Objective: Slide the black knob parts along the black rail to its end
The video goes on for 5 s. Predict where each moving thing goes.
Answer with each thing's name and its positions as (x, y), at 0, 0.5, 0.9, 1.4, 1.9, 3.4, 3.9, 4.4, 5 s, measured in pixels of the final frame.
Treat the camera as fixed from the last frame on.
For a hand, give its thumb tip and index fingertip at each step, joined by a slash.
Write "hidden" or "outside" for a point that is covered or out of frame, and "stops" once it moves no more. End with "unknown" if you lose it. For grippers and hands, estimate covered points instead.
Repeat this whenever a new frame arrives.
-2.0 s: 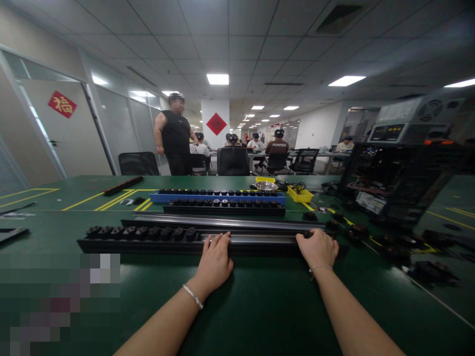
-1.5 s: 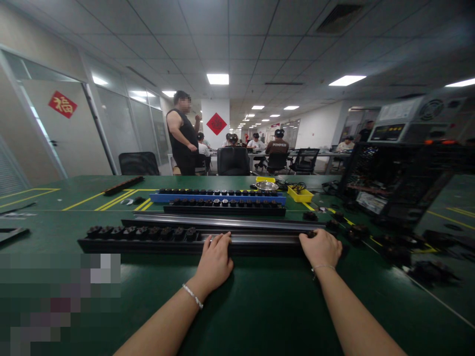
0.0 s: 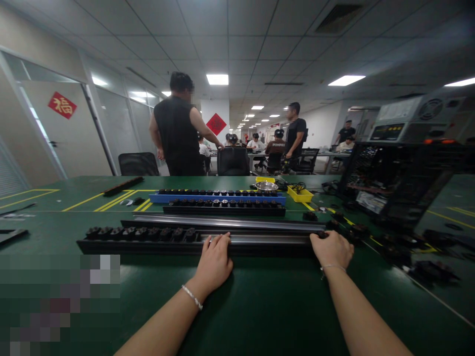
black knob part: (324, 235) (328, 235) (331, 236) (333, 235) (340, 236) hidden hidden hidden hidden
left hand: (226, 258)/(233, 243) (226, 257)/(233, 241) (226, 258)/(233, 243) (226, 258)/(234, 243) (226, 257)/(234, 244) (217, 244)/(217, 235) (209, 239)/(202, 229) (209, 239)/(203, 230) (210, 241)/(206, 233)
right hand: (314, 234)/(323, 234) (318, 234)/(329, 233) (321, 234)/(331, 235) (325, 235)/(334, 234) (330, 235)/(338, 234) unknown

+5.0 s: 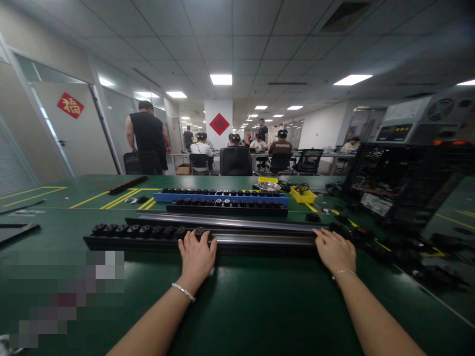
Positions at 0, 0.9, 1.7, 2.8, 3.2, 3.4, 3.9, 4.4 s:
black knob part: (200, 232) (207, 232) (215, 232) (219, 233) (220, 233) (221, 233) (223, 233) (225, 233)
left hand: (212, 240)/(207, 233) (215, 241)/(214, 232) (220, 245)/(222, 232) (223, 247)/(225, 234) (222, 250)/(225, 235) (223, 250)/(226, 235) (223, 251)/(228, 235) (224, 252)/(230, 237)
right hand: (319, 237)/(313, 231) (321, 237)/(315, 231) (321, 237)/(315, 232) (320, 237)/(315, 231) (321, 237)/(315, 231) (321, 237)/(315, 231) (309, 236)/(304, 231) (304, 236)/(299, 231)

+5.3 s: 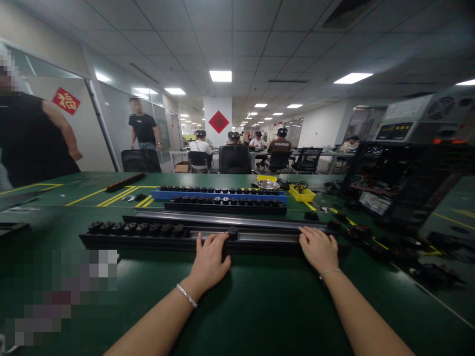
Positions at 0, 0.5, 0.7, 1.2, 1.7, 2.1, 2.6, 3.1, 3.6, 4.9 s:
black knob part: (232, 232) (236, 233) (237, 233) (239, 233) (243, 232) (245, 232) (251, 233) (254, 233) (261, 233) (280, 231)
left hand: (226, 256)/(230, 237) (228, 259)/(234, 238) (228, 259)/(235, 238) (229, 259)/(236, 238) (230, 262)/(239, 238) stops
right hand: (303, 235)/(298, 230) (301, 234)/(297, 229) (294, 234)/(290, 229) (255, 241)/(253, 228) (244, 234)/(248, 225) (240, 233)/(243, 227) (247, 234)/(249, 227) (251, 234)/(253, 226) (259, 234)/(259, 227) (277, 234)/(281, 227)

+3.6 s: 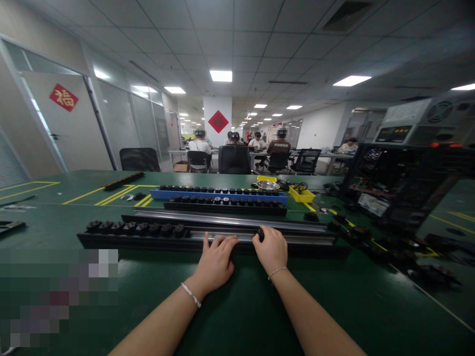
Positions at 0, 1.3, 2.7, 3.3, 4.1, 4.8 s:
black knob part: (261, 233) (280, 232) (302, 232) (312, 232) (324, 234) (332, 235)
right hand: (259, 235)/(260, 228) (278, 234)/(281, 228) (298, 234)/(302, 229) (307, 234)/(313, 228) (320, 235)/(324, 230) (328, 236)/(332, 231)

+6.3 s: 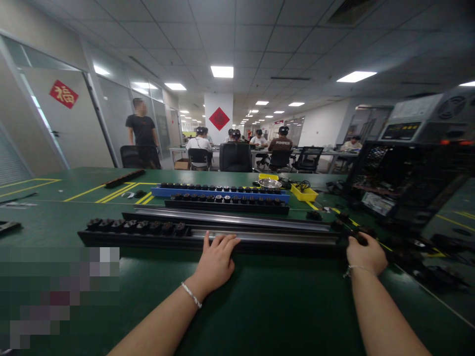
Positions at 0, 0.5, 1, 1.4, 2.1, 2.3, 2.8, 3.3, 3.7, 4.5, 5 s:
black knob part: (361, 238) (370, 243) (380, 247) hidden hidden hidden hidden hidden hidden hidden hidden
black knob part: (180, 227) (180, 227) (180, 227) (180, 227) (182, 228) (182, 228) (184, 228) (186, 228) (188, 228) (194, 228) (196, 228)
left hand: (229, 259)/(241, 241) (229, 259)/(241, 241) (229, 256)/(242, 241) (225, 243)/(229, 234) (186, 228)/(181, 224) (186, 229)/(180, 225) (188, 229)/(183, 225) (190, 229)/(187, 221) (190, 229)/(186, 222) (197, 230)/(192, 225) (199, 232)/(195, 225)
right hand: (351, 235)/(358, 234) (361, 249)/(367, 247) (373, 248)/(383, 241) (308, 234)/(302, 229) stops

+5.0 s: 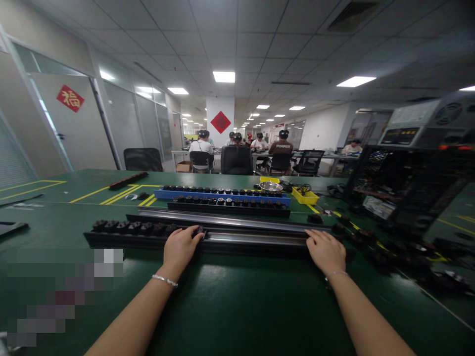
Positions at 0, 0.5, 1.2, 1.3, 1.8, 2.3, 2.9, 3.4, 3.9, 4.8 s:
black knob part: (199, 230) (201, 230) (204, 231) (204, 231) (209, 231) (213, 231) (218, 232) (221, 232) (224, 233) (231, 233)
left hand: (201, 234)/(198, 227) (202, 234)/(200, 227) (203, 235)/(202, 227) (203, 235)/(202, 227) (208, 237)/(206, 229) (209, 239)/(209, 231) (211, 243)/(213, 235) (214, 245)/(217, 237) (216, 247)/(220, 237) (220, 255)/(227, 237)
right hand: (312, 238)/(306, 231) (311, 237)/(306, 231) (311, 238)/(305, 231) (311, 238)/(305, 231) (311, 238)/(305, 231) (311, 238)/(306, 231) (312, 238)/(305, 231) (311, 237)/(305, 231) (311, 237)/(305, 231) (299, 236)/(293, 232)

